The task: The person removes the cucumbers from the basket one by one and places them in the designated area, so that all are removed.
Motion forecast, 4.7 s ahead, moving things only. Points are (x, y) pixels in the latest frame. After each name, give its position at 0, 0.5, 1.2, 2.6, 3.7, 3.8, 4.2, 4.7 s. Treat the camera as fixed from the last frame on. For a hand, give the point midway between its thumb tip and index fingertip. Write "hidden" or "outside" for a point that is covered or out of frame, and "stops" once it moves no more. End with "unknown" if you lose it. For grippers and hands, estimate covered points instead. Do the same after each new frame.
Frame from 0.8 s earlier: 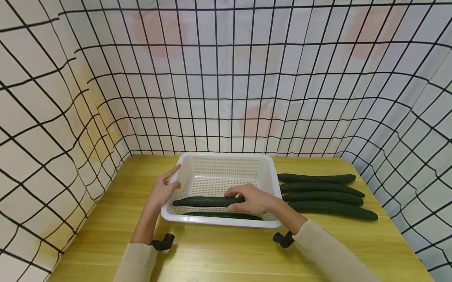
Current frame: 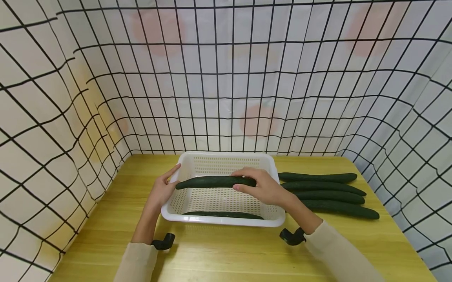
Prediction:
dark green cucumber: (217, 182) (243, 171) (300, 181) (327, 215) (333, 218) stops
right hand: (236, 181) (263, 171) (316, 181) (333, 214) (313, 193) (305, 190) (273, 185) (246, 191)

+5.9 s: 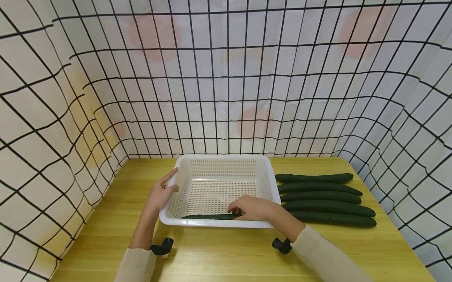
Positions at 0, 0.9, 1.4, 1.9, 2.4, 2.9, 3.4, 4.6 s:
dark green cucumber: (221, 217) (224, 210) (225, 203) (235, 188) (260, 185) (290, 190) (318, 199) (317, 226)
right hand: (233, 217) (230, 210) (232, 201) (248, 188) (275, 186) (303, 191) (330, 201) (328, 226)

